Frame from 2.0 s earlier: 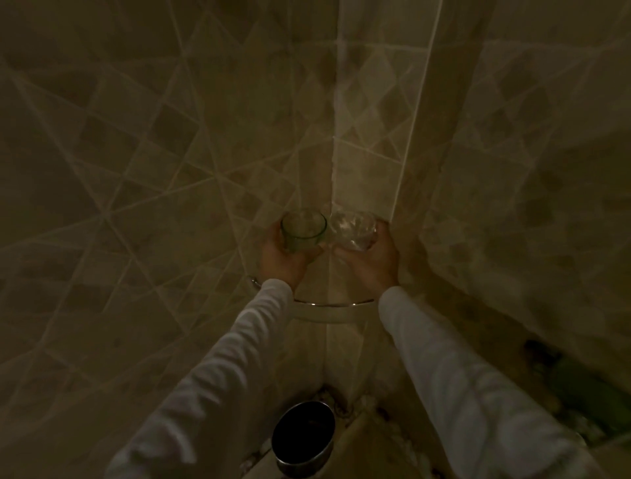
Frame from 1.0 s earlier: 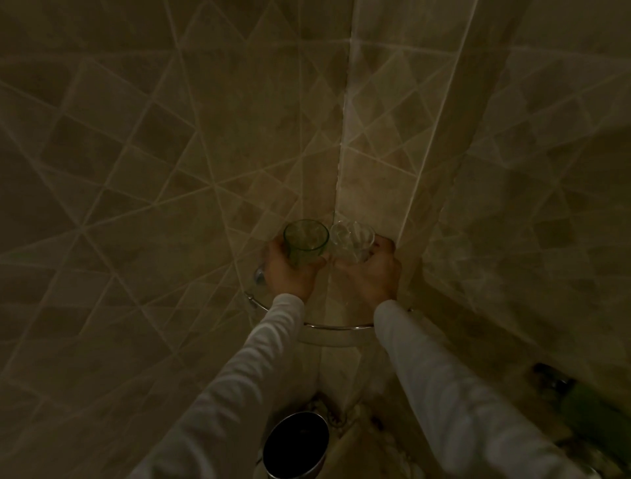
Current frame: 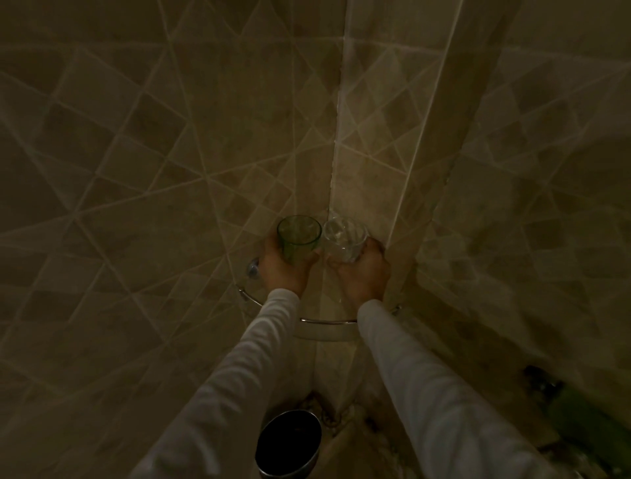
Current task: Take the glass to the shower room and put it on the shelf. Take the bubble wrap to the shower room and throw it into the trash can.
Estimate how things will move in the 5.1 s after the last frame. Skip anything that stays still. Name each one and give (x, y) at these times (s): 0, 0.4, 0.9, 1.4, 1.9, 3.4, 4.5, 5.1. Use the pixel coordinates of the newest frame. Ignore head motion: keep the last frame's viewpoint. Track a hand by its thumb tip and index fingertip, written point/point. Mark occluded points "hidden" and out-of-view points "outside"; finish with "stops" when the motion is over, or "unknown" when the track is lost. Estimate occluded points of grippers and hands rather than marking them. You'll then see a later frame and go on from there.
left hand: (321, 254)/(283, 233) (324, 253)/(283, 235) (316, 258)/(272, 237) (225, 377)/(169, 342) outside unknown
right hand: (324, 255)/(354, 242) (320, 255)/(352, 244) (344, 268)/(372, 240) (241, 371)/(255, 307) outside unknown

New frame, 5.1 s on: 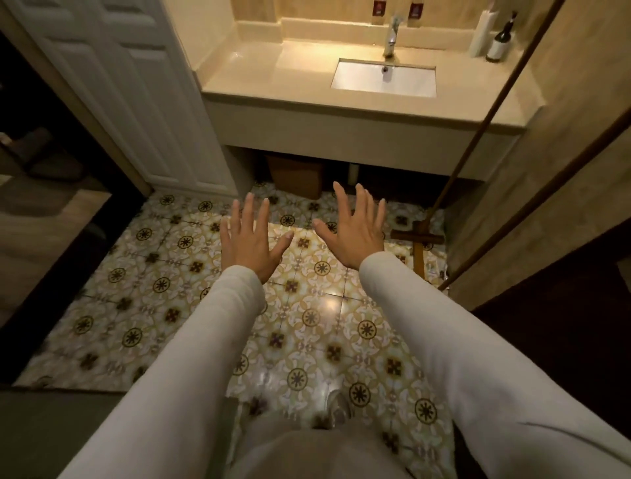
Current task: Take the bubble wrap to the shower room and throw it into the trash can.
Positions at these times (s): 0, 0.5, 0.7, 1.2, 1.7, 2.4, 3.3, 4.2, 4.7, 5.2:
clear bubble wrap sheet: (247, 67) (247, 67) (247, 67) (247, 67) (247, 67) (247, 67) (260, 51) (277, 15) (299, 11) (297, 13)
left hand: (289, 232)/(262, 200) (261, 160)/(238, 140) (244, 124)/(225, 106) (233, 77)/(218, 64) (237, 51)/(223, 43) (234, 44)/(224, 43) (242, 33)/(241, 34) (259, 7)/(260, 13) (268, 19)/(266, 25) outside
right hand: (318, 217)/(339, 184) (288, 150)/(303, 126) (269, 122)/(283, 101) (257, 78)/(271, 61) (263, 46)/(273, 35) (261, 38)/(273, 35) (283, 34)/(281, 33) outside outside (307, 17)/(309, 19)

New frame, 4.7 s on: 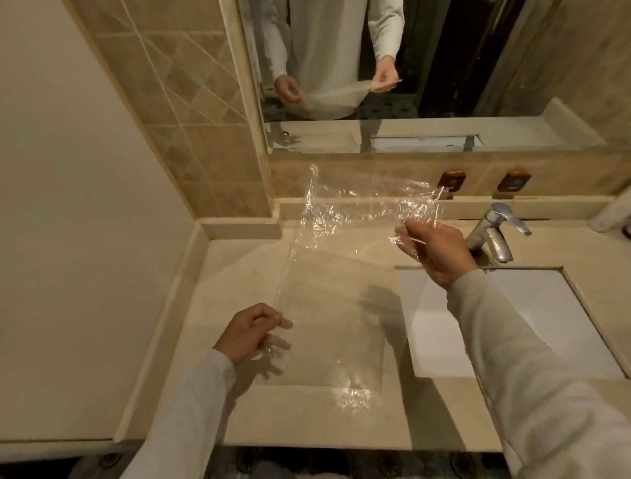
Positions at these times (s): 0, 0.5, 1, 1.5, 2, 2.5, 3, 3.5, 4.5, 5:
clear bubble wrap sheet: (345, 277) (351, 299) (395, 337) outside outside hidden hidden hidden hidden hidden
left hand: (283, 315)/(281, 326) (310, 263)/(315, 266) (376, 280)/(381, 284) outside unknown
right hand: (407, 223)/(403, 225) (395, 341)/(388, 326) (412, 474)/(408, 446) outside unknown

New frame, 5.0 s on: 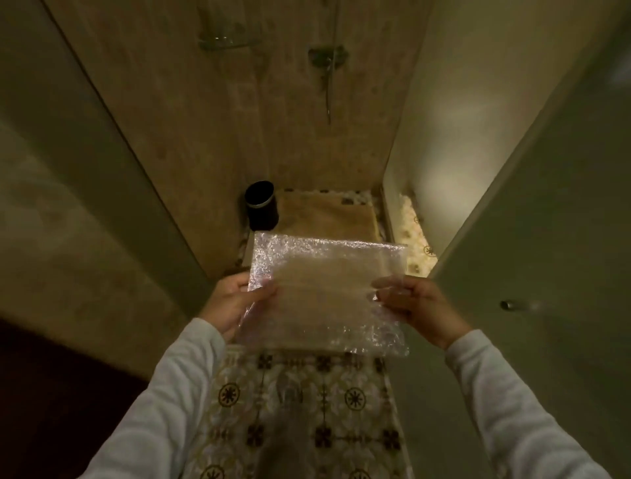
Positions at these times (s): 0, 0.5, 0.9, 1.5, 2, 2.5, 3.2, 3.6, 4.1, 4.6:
clear bubble wrap sheet: (327, 294) (298, 187) (303, 152) (344, 84) (347, 73) (333, 44) (287, 46) (280, 65) (276, 99) (266, 167)
left hand: (275, 289)/(278, 280) (260, 182)/(262, 184) (271, 144)/(273, 147) (321, 86)/(321, 85) (317, 49)/(317, 60) (321, 54)/(317, 50) (275, 46)/(270, 48) (270, 65)/(266, 72) (275, 107)/(267, 109) (265, 182)/(263, 183)
right hand: (381, 296)/(374, 287) (332, 182)/(334, 189) (334, 146)/(339, 155) (370, 83)/(368, 79) (376, 67)/(373, 56) (348, 36)/(346, 29) (305, 46)/(308, 43) (284, 58)/(283, 57) (278, 88)/(274, 89) (271, 151)/(268, 154)

